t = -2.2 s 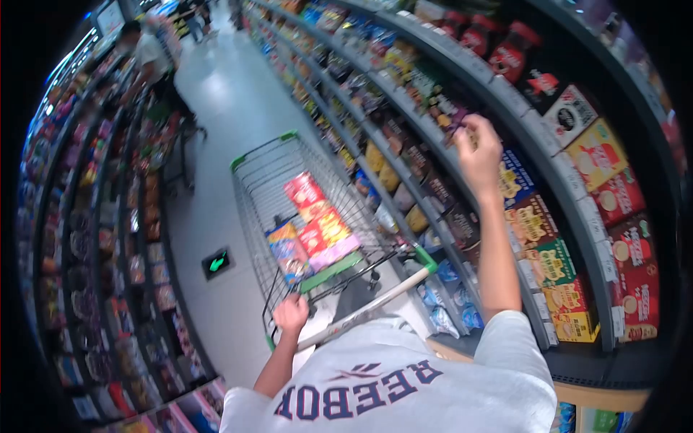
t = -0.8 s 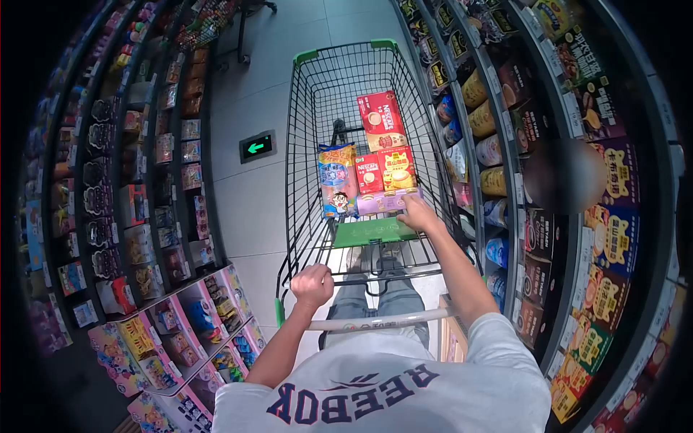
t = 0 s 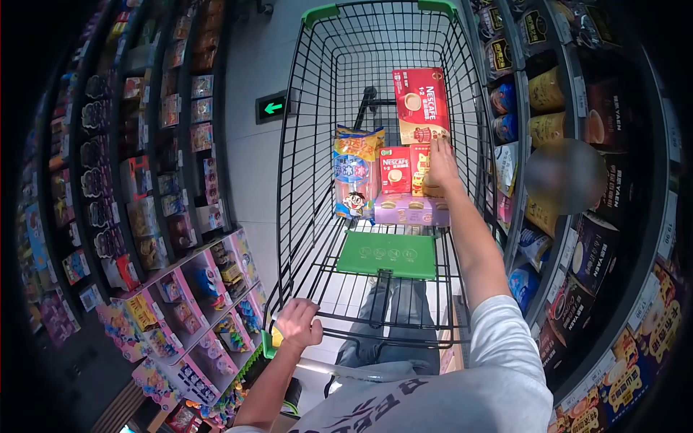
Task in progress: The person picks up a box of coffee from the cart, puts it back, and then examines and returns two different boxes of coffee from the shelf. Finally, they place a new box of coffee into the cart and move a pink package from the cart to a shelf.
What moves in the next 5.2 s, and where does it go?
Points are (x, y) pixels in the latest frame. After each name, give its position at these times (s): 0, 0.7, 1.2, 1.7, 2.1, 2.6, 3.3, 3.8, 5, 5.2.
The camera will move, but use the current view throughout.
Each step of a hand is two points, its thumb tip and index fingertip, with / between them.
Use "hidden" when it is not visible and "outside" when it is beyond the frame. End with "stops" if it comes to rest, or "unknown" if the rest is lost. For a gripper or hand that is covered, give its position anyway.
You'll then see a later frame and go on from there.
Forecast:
shopping cart with green trim: (381, 179) (382, 186) (376, 203) (396, 221) (390, 263) (390, 286) (402, 294) (404, 309) stops
red coffee box with yellow cat: (423, 170) (427, 175) (415, 188) (427, 336) outside outside outside outside outside outside
left hand: (318, 318)/(316, 309) (316, 319)/(315, 310) (314, 325)/(312, 320) (313, 316)/(310, 314) (313, 316)/(311, 310) (318, 327)/(312, 314) (327, 330)/(324, 320) (334, 342)/(330, 332) stops
right hand: (434, 167)/(435, 139) (440, 162)/(436, 147) (431, 185)/(435, 169) (457, 338)/(475, 324) outside outside outside outside outside outside

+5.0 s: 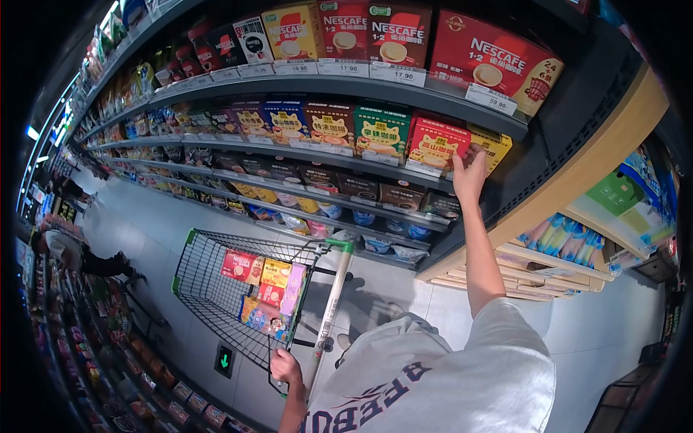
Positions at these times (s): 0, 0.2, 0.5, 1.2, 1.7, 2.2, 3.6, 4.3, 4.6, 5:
shopping cart with green trim: (256, 294) (256, 295) (256, 292) (256, 294) (253, 302) (243, 310) (231, 295) (224, 293) (233, 300) (235, 295)
small red Nescafe box: (270, 294) (270, 294) (270, 294) (270, 294) (270, 294) (270, 294) (276, 298) (269, 296) (246, 284) (286, 272)
left hand: (278, 350)/(278, 352) (278, 350)/(280, 353) (277, 350)/(279, 353) (278, 349)/(282, 355) (278, 351)/(282, 356) (274, 351)/(278, 356) (279, 353)/(277, 352) (276, 354)/(277, 356) (278, 354)/(279, 356) (271, 312)/(252, 297)
right hand: (457, 154)/(469, 145) (456, 155)/(466, 148) (452, 154)/(463, 147) outside outside (132, 431)/outside (267, 295)/(253, 292) (263, 295)/(254, 288) (242, 279)/(238, 266) (268, 259)/(268, 245)

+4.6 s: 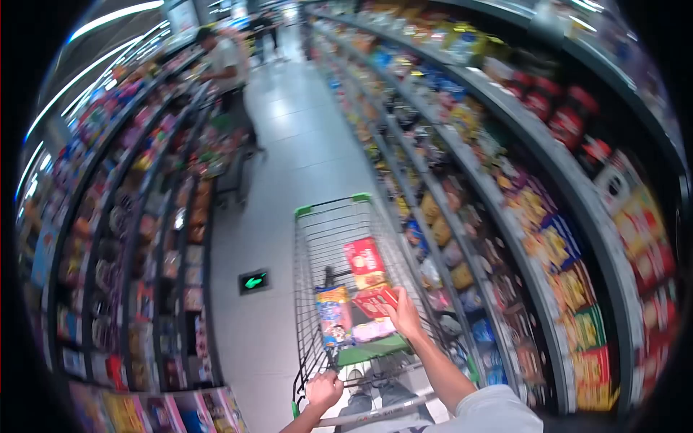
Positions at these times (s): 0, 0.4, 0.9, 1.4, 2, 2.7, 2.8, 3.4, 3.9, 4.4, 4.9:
shopping cart with green trim: (352, 303) (374, 320) (374, 320) (374, 320) (374, 320) (374, 320) (374, 320) (374, 320) (374, 320) (359, 324) (349, 320)
small red Nescafe box: (375, 302) (439, 361) (515, 378) (547, 368) (617, 328) (660, 268) (658, 264) (653, 267) (649, 261) stops
left hand: (337, 381)/(335, 380) (399, 378)/(397, 349) (482, 395)/(488, 369) (518, 386)/(523, 359) (594, 332)/(601, 312) (648, 271)/(648, 257) (646, 266)/(645, 251) (640, 270)/(639, 248) (508, 321)/(507, 300) (349, 379)/(345, 368) (361, 388)/(355, 379)
right hand: (386, 306)/(394, 292) (461, 356)/(467, 341) (549, 390)/(560, 371) (579, 378)/(590, 359) (628, 355)/(644, 344) unknown

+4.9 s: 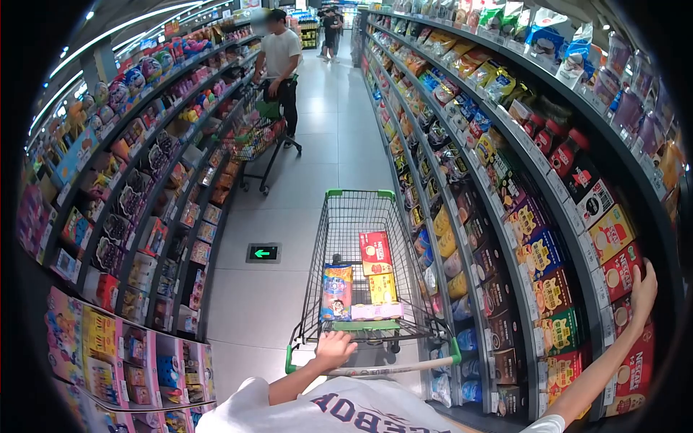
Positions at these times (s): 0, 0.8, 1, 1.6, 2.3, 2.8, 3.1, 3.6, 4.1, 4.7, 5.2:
shopping cart with green trim: (363, 276) (359, 278) (358, 273) (366, 266) (365, 256) (365, 256) (367, 262) (366, 276) stops
yellow coffee box: (382, 288) (382, 288) (382, 288) (382, 288) (376, 282) (363, 283) (366, 271) (402, 289) (451, 356) (474, 395) (541, 416)
left hand: (355, 346)/(351, 338) (343, 336)/(333, 335) (337, 327)/(331, 331) (338, 322)/(337, 324) (344, 318)/(343, 317) (344, 319)/(343, 319) (343, 320)/(344, 321) (350, 317)/(347, 309) (421, 371)/(436, 355) (461, 385)/(472, 367) (459, 376)/(471, 363)
right hand: (642, 266)/(648, 258) (411, 332)/(426, 325) (408, 327)/(419, 320) (381, 296)/(390, 287) (374, 286)/(391, 281) (366, 286)/(377, 284) (369, 273)/(378, 274) (412, 296)/(411, 295) (464, 371)/(463, 359) (499, 410)/(504, 398) (544, 430)/(562, 421)

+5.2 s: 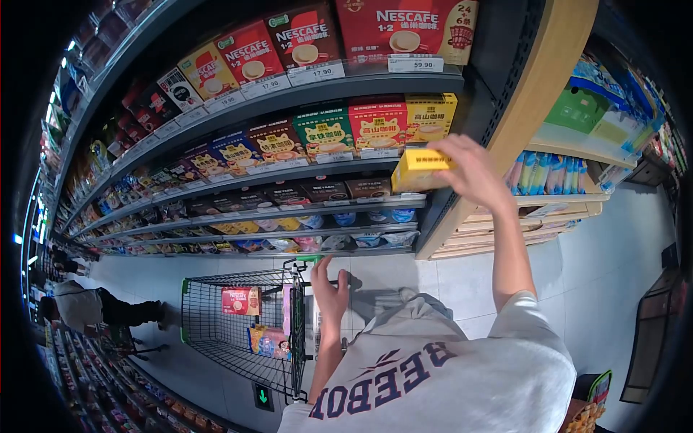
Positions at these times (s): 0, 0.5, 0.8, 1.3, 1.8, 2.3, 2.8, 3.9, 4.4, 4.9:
shopping cart with green trim: (254, 323) (255, 327) (256, 327) (256, 326) (254, 328) (255, 325) (258, 327) (251, 339) (247, 343) (246, 348)
yellow coffee box: (422, 170) (423, 123) (422, 129) (422, 125) (423, 124) (420, 125) (427, 128) stops
long pink package: (287, 309) (287, 309) (287, 309) (287, 309) (287, 309) (287, 309) (287, 309) (287, 309) (287, 309) (312, 327)
left hand: (342, 274)/(329, 259) (328, 302)/(311, 289) (329, 299)/(311, 287) (331, 299)/(311, 287) (331, 300)/(311, 288) (331, 300)/(311, 287) (331, 300)/(312, 289) outside (254, 359)/(245, 355) (307, 348)/(306, 351)
right hand: (438, 176)/(434, 148) (439, 125)/(428, 102) (442, 134)/(431, 112) (442, 130)/(430, 109) (444, 124)/(432, 109) (430, 114)/(425, 99) (378, 156)/(384, 135) (313, 298)/(308, 299) (324, 312)/(320, 314) (345, 336)/(342, 338)

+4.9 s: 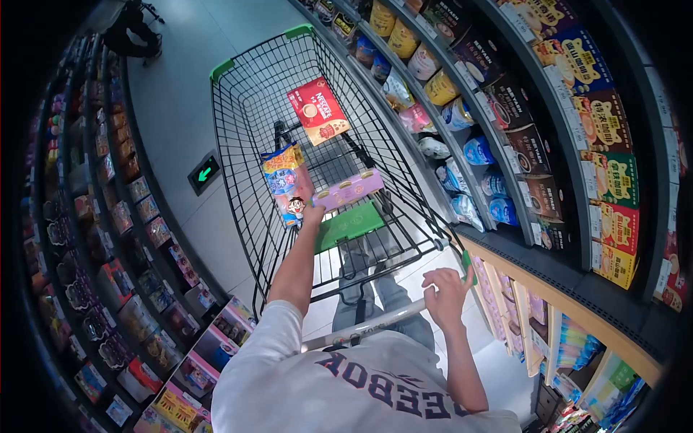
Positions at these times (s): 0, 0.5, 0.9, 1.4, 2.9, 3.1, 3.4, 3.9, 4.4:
shopping cart with green trim: (319, 179) (331, 198) (362, 255) (407, 308) (411, 354) (415, 360) (432, 369) (455, 384) (463, 403)
long pink package: (348, 191) (352, 207) (354, 217) (395, 342) (495, 392) (497, 396) (500, 390) (514, 379) (516, 379)
left hand: (324, 206)/(316, 204) (324, 220)/(321, 223) (324, 228)/(321, 231) (342, 382)/(337, 369) (421, 387)/(402, 384) (421, 392)/(402, 390) (424, 397)/(408, 397) (438, 403)/(422, 402) (454, 412)/(438, 411)
right hand: (431, 287)/(427, 287) (427, 309)/(424, 311) (435, 323)/(433, 325) (451, 351)/(490, 321) (489, 418)/(506, 419) (489, 420)/(506, 420) (496, 412)/(513, 411) (513, 396)/(527, 392) (513, 395)/(524, 392)

